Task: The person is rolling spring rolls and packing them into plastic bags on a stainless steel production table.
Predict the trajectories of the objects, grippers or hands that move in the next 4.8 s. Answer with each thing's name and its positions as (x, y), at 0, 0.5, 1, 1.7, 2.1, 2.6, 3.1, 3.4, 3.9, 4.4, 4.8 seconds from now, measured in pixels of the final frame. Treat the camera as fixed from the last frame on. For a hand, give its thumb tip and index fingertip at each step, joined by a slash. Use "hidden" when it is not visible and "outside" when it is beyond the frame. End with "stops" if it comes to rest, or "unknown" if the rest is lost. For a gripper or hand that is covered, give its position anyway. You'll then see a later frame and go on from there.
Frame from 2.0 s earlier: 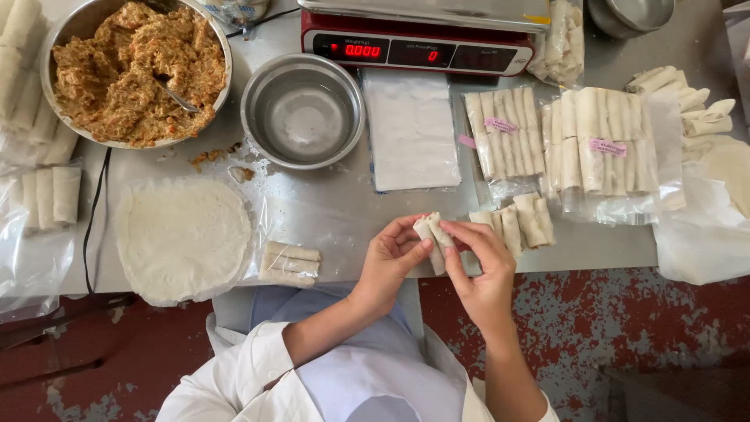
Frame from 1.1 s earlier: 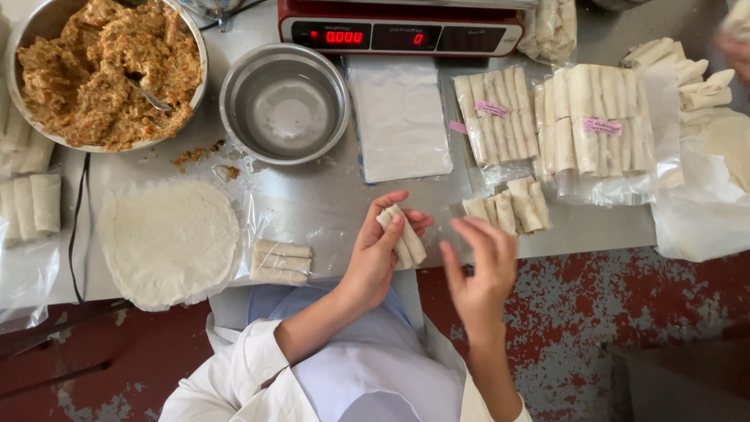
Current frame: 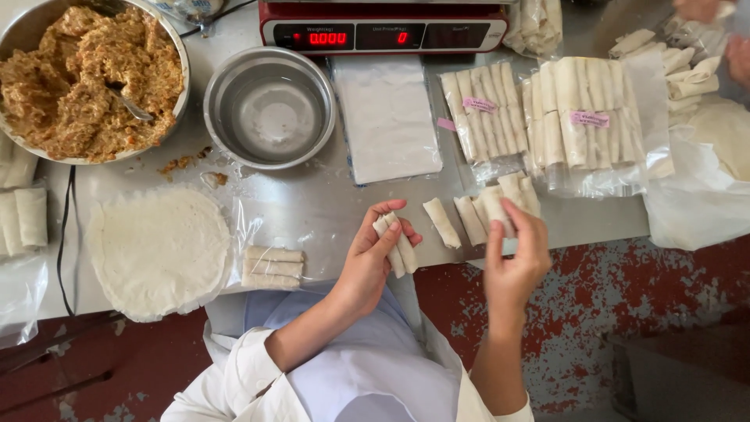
clear plastic bag of spring rolls: (282, 260) (282, 260) (282, 260) (282, 260) (282, 260) (282, 260) (282, 260) (271, 249) (288, 264) (285, 269) (288, 272)
small bunch of spring rolls: (396, 244) (385, 236) (390, 240) (408, 242) (395, 244) (406, 245) (422, 289) (382, 286) (327, 256) (322, 258) (316, 265)
spring roll: (498, 211) (416, 226) (410, 231) (427, 235) (408, 234) (414, 237) (429, 280) hidden hidden hidden hidden
left hand: (394, 224)/(402, 204) (381, 218)/(389, 199) (387, 223)/(394, 204) (418, 252)/(424, 213) (395, 230)/(406, 204) (384, 256)/(400, 203) (362, 275)/(369, 276) (361, 272)/(372, 270) (332, 224)/(328, 212) (357, 238)/(358, 227) (377, 229)/(363, 223)
right hand: (498, 218)/(504, 203) (448, 238)/(452, 226) (451, 237)/(454, 226) (437, 249)/(441, 235) (386, 275)/(422, 218) (409, 253)/(425, 220) (415, 297)/(427, 262) (368, 287)/(370, 258) (330, 279)/(325, 240) (327, 281)/(324, 247) (319, 282)/(316, 249)

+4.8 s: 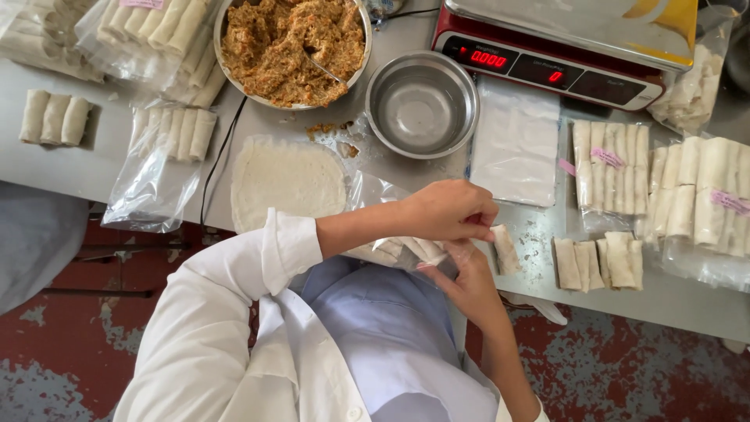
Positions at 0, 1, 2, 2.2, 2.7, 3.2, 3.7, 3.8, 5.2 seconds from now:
clear plastic bag of spring rolls: (396, 246) (390, 241) (386, 228) (382, 225) (384, 225) (381, 218) stops
small bunch of spring rolls: (422, 249) (389, 227) hidden hidden hidden hidden hidden hidden hidden
left hand: (493, 234)/(477, 225) (469, 217)/(450, 223) (352, 201)/(358, 168) (351, 217)/(344, 175) (359, 208)/(367, 170) (335, 209)/(333, 168) (369, 226)/(361, 180) (372, 229)/(363, 182) (382, 217)/(369, 167)
right hand: (420, 265)/(427, 235) (430, 241)/(418, 230) (428, 232)/(409, 203) (416, 234)/(399, 204) (496, 252)/(426, 229) (390, 255)/(381, 249) (383, 263)/(381, 240) (386, 268)/(384, 239) (388, 244)/(386, 231)

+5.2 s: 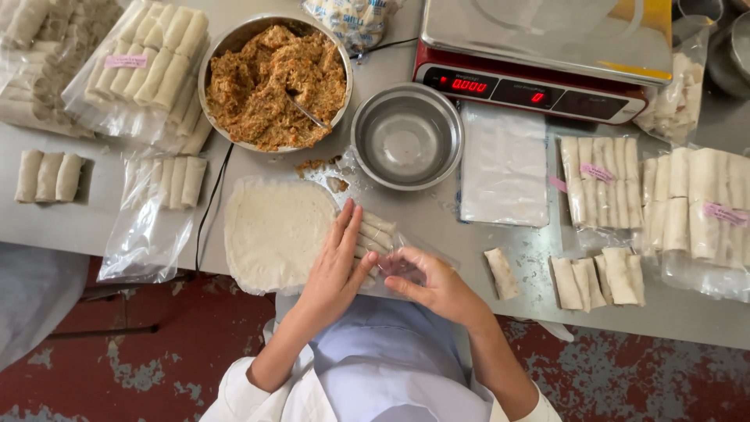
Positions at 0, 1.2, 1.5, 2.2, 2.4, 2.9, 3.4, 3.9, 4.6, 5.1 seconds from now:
clear plastic bag of spring rolls: (377, 246) (389, 248) (387, 255) stops
spring roll: (502, 273) (502, 273) (502, 273) (502, 273) (502, 270) (529, 303) (524, 297) (526, 297) (519, 297) (496, 294)
spring roll: hidden hidden hidden hidden hidden (614, 282) (614, 282) (608, 280) (541, 294) (517, 290)
spring roll: hidden hidden hidden hidden hidden (633, 286) (633, 286) (633, 286) (633, 286) (606, 283)
left hand: (377, 255)/(361, 206) (402, 274)/(394, 224) (404, 274)/(393, 222) (403, 279)/(392, 220) (436, 292)/(439, 241) (544, 313)/(552, 288) (537, 290)/(545, 280) (540, 289)/(547, 279) (542, 284)/(536, 245) (511, 270)/(515, 262)
right hand: (385, 281)/(383, 266) (400, 284)/(397, 230) (440, 268)/(417, 236) (506, 284)/(525, 262) (496, 279)/(514, 256) (543, 315)/(550, 304) (565, 297)/(576, 291) (605, 294)/(606, 274) (519, 305)/(542, 287) (571, 287)/(596, 276)

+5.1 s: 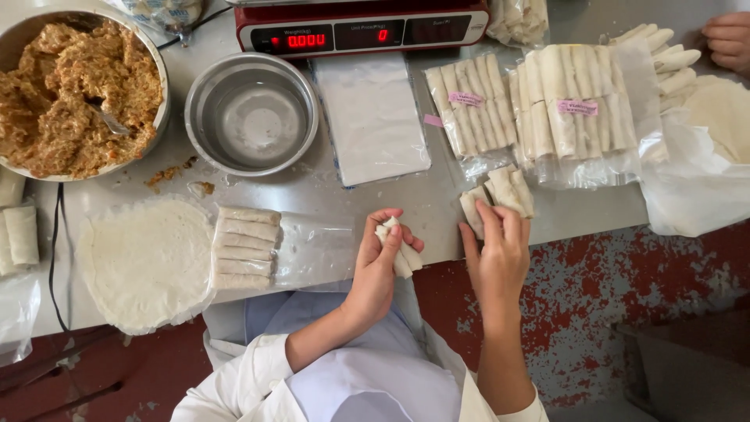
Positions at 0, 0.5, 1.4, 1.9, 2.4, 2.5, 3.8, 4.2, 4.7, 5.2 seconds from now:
clear plastic bag of spring rolls: (272, 249) (272, 249) (272, 249) (248, 249) (236, 242) (233, 242) (252, 256) (261, 258) (257, 254) (268, 252)
spring roll: (394, 252) (401, 252) (402, 254) (393, 270) (354, 264) hidden hidden hidden hidden hidden
spring roll: (404, 244) (413, 244) (409, 245) (398, 261) hidden hidden hidden hidden hidden hidden
spring roll: (473, 213) (445, 225) (410, 239) (388, 261) hidden hidden hidden hidden hidden hidden
left hand: (393, 226)/(398, 215) (417, 235)/(409, 203) (383, 243)/(407, 205) (348, 264)/(351, 247) (340, 272)/(336, 260) (341, 269)/(337, 259) (317, 296)/(283, 245) (273, 296)/(239, 249) (308, 303)/(288, 259) (277, 301)/(257, 264)
right hand: (462, 223)/(480, 206) (448, 230)/(449, 213) (386, 265)/(418, 217) (387, 269)/(398, 236) (328, 273)/(330, 250) (316, 281)/(326, 262) (321, 249)/(299, 241) (316, 289)/(312, 280) (313, 289)/(301, 283) (474, 227)/(484, 213)

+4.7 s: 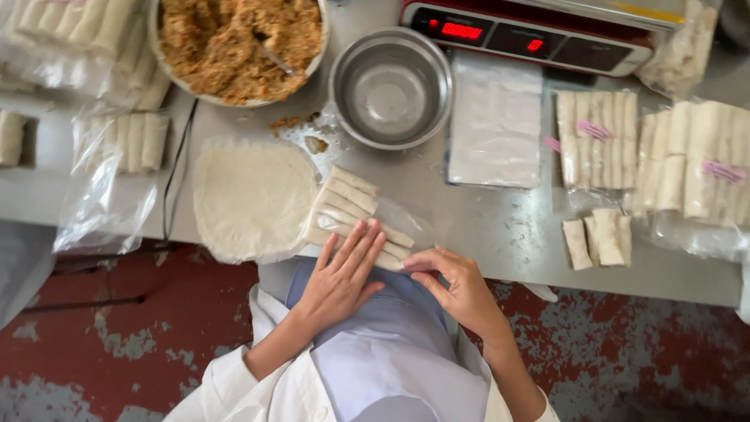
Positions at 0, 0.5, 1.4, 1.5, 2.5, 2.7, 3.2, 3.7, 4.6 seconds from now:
clear plastic bag of spring rolls: (361, 223) (372, 224) (366, 223) (369, 220) (372, 220) (372, 220) (370, 223) (368, 225) outside
spring roll: (577, 244) (575, 243) (419, 227) (400, 221) (406, 229) hidden hidden hidden hidden
left hand: (387, 282)/(385, 236) (369, 273)/(364, 233) (354, 257)/(355, 228) (351, 257)/(356, 231) (395, 262)/(394, 211) (401, 270)/(393, 214) (343, 239)/(322, 189) (316, 232)/(296, 187) (313, 244)/(317, 220)
right hand: (409, 272)/(401, 263) (571, 257)/(587, 247) (433, 240)/(427, 228) (414, 240)/(407, 226) (455, 258)/(446, 220) (433, 267)/(461, 217) (415, 271)/(465, 213) (425, 233)/(408, 235) outside

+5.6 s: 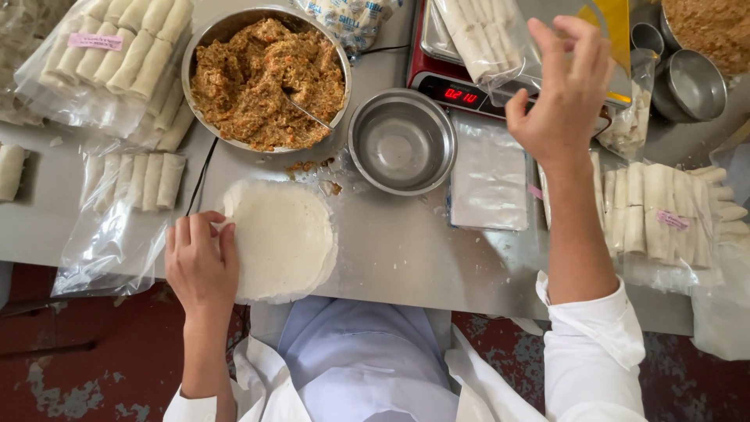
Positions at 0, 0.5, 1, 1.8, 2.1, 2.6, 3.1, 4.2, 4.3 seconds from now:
clear plastic bag of spring rolls: (483, 38) (496, 39) (572, 186) (508, 187) stops
round spring roll wrapper: (278, 239) (282, 241) (291, 242) (371, 309) (374, 258) stops
left hand: (225, 223)/(219, 224) (234, 243)/(222, 245) (237, 238)/(262, 213) (349, 297)/(367, 260) (348, 233)/(365, 205) (364, 307)/(368, 299) (356, 235)/(350, 211) (374, 214)/(371, 214) (367, 209)/(365, 207)
right hand: (523, 95)/(535, 28) (551, 28)/(532, 20) (641, 156)/(609, 150) (411, 292)/(419, 239) (407, 256)/(416, 218) (407, 233)/(411, 205) (380, 224)/(379, 223) (383, 214)/(384, 203) (391, 209)/(393, 203)

